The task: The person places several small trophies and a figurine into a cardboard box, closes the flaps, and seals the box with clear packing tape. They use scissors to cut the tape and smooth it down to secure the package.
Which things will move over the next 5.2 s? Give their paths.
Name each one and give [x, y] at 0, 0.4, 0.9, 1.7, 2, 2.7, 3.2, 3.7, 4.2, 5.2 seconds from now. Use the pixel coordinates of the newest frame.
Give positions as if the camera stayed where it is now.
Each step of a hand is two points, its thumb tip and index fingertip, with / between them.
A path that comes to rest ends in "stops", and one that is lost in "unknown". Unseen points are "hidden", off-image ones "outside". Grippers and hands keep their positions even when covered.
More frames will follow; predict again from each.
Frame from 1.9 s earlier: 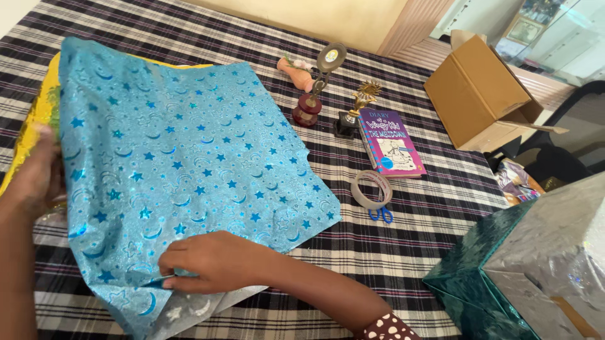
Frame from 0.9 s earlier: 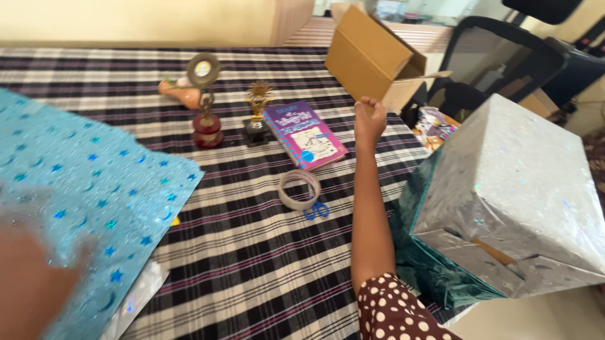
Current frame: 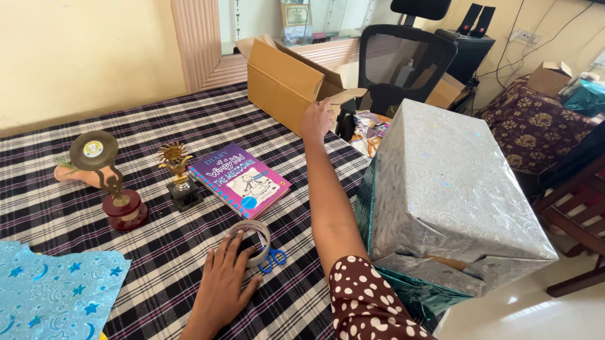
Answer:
brown cardboard box: [295, 87] [298, 87] [282, 109] [283, 115] [286, 114] [284, 73] [182, 150] outside outside outside
left hand: [258, 275]/[251, 245] [259, 279]/[252, 251] [259, 279]/[249, 255] [258, 279]/[247, 255] [257, 279]/[245, 255] [241, 274]/[233, 257] outside outside outside outside
right hand: [310, 117]/[317, 110] [319, 112]/[323, 109] [255, 131]/[253, 131] [282, 141]/[292, 126] [282, 141]/[293, 127] [269, 130]/[279, 129] [214, 241]/[224, 237] outside outside outside

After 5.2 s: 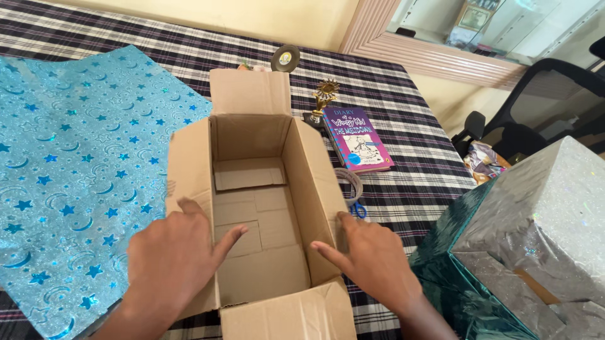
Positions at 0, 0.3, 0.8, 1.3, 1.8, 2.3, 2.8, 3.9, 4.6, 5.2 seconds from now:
brown cardboard box: [260, 212] [262, 208] [260, 183] [209, 191] [258, 228] [270, 228] [263, 228] [270, 232] [263, 224] [265, 230]
blue star-patterned wrapping paper: [85, 170] [85, 170] [67, 154] [63, 165] [65, 142] stops
left hand: [240, 229]/[183, 207] [226, 225]/[206, 241] [136, 219]/[137, 196] [99, 231]/[103, 202] [4, 130]/[11, 123] [177, 226]/[138, 174] [153, 228]/[172, 167] [241, 193]/[221, 143] [232, 307]/[256, 225] [233, 311]/[263, 260]
right hand: [318, 243]/[343, 214] [321, 239]/[339, 234] [337, 192]/[338, 174] [299, 173]/[288, 151] [321, 150]/[298, 143] [313, 181]/[309, 156] [305, 208]/[305, 172] [353, 209]/[361, 169] [328, 99]/[333, 62] [340, 85]/[340, 76]

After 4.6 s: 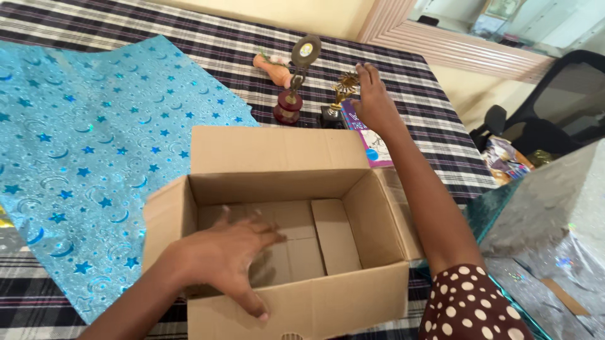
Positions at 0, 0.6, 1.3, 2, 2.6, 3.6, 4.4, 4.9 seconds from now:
gold sun trophy with black base: [339, 99] [350, 112] [290, 177] [237, 245] [262, 275] [257, 268] stops
gold disc trophy with maroon base: [296, 81] [296, 81] [296, 81] [296, 81] [296, 81] [296, 81] [311, 85] [325, 51]
left hand: [258, 319]/[280, 234] [260, 325]/[287, 270] [256, 320]/[264, 301] [275, 316]/[264, 288] [275, 315]/[266, 286] [293, 331]/[275, 306] [283, 292]/[278, 290] [280, 303]/[272, 295]
right hand: [353, 105]/[359, 67] [365, 91]/[366, 82] [339, 121]/[348, 112] [274, 208]/[268, 193] [314, 265]/[321, 259] [333, 67]/[338, 65] [318, 60]/[324, 54] [400, 28]/[415, 37]

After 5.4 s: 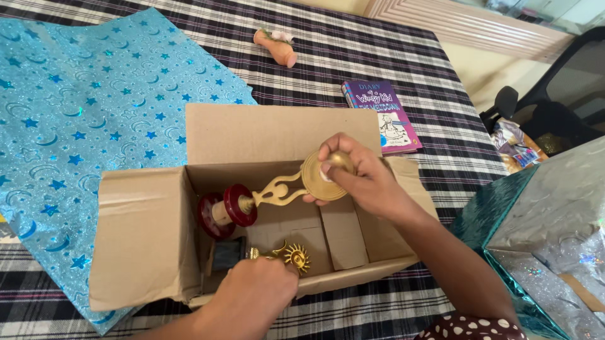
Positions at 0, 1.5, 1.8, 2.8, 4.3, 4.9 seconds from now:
brown cardboard box: [284, 217] [293, 229] [290, 224] [297, 232] [300, 187] [298, 195]
gold disc trophy with maroon base: [276, 193] [273, 197] [266, 216] [284, 213] stops
small peach flower vase: [275, 46] [275, 46] [275, 46] [275, 46] [292, 65] [270, 28]
left hand: [269, 300]/[272, 292] [302, 278]/[252, 278] [304, 278]/[242, 289] [241, 190]/[238, 145] [238, 177]/[232, 165] [238, 172]/[234, 166]
right hand: [324, 167]/[319, 160] [319, 180]/[313, 174] [310, 203]/[305, 195] [308, 194]/[296, 190] [299, 88]/[294, 83] [277, 51]/[280, 35]

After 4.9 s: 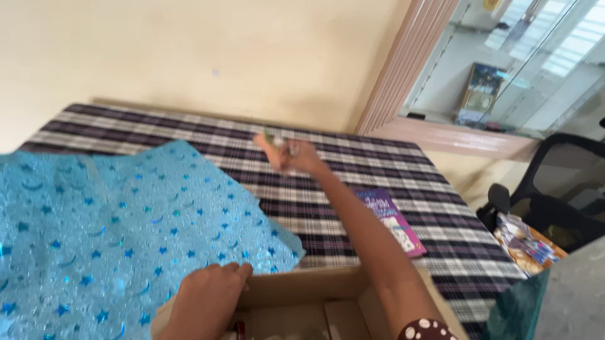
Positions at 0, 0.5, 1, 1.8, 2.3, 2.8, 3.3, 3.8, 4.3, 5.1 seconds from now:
brown cardboard box: [302, 307] [304, 339] outside outside [300, 338] [303, 339] outside outside [301, 336] [297, 338]
small peach flower vase: [272, 151] [312, 217] [361, 319] [356, 339] [356, 339] [356, 339] [356, 339] [356, 339] hidden hidden
left hand: [243, 286]/[239, 279] [241, 279]/[241, 276] [244, 275]/[244, 262] [185, 281]/[156, 246] [160, 259]/[165, 219] [219, 301]/[216, 233] [231, 315]/[213, 207] outside/[287, 337] outside/[249, 319] outside/[282, 332]
right hand: [279, 167]/[281, 154] [336, 233]/[327, 196] outside/[367, 309] [403, 287]/[409, 263] [447, 274]/[451, 245] [394, 316]/[386, 276] [396, 317]/[401, 224] [385, 326]/[373, 286] [428, 303]/[382, 283] [370, 320]/[364, 292]

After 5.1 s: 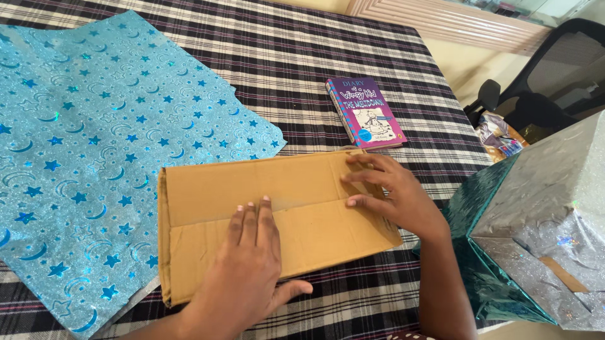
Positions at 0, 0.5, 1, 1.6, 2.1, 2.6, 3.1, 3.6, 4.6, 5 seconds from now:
brown cardboard box: [276, 219] [274, 219] [275, 222] [282, 218] [272, 211] [272, 208] [269, 208] stops
left hand: [313, 283]/[261, 213] [307, 277]/[286, 213] [307, 283]/[297, 213] [309, 289]/[311, 228] [296, 286]/[309, 212] [296, 267]/[284, 184] [292, 274]/[279, 194] [289, 270]/[290, 202] [293, 264]/[288, 200] [261, 264]/[273, 188]
right hand: [349, 204]/[345, 181] [340, 210]/[334, 168] [333, 212]/[324, 181] [324, 204]/[328, 176] [332, 171]/[335, 166] [332, 182]/[322, 174] [325, 189]/[316, 185] [323, 194]/[318, 188] [328, 198]/[311, 191] [388, 171]/[384, 158]

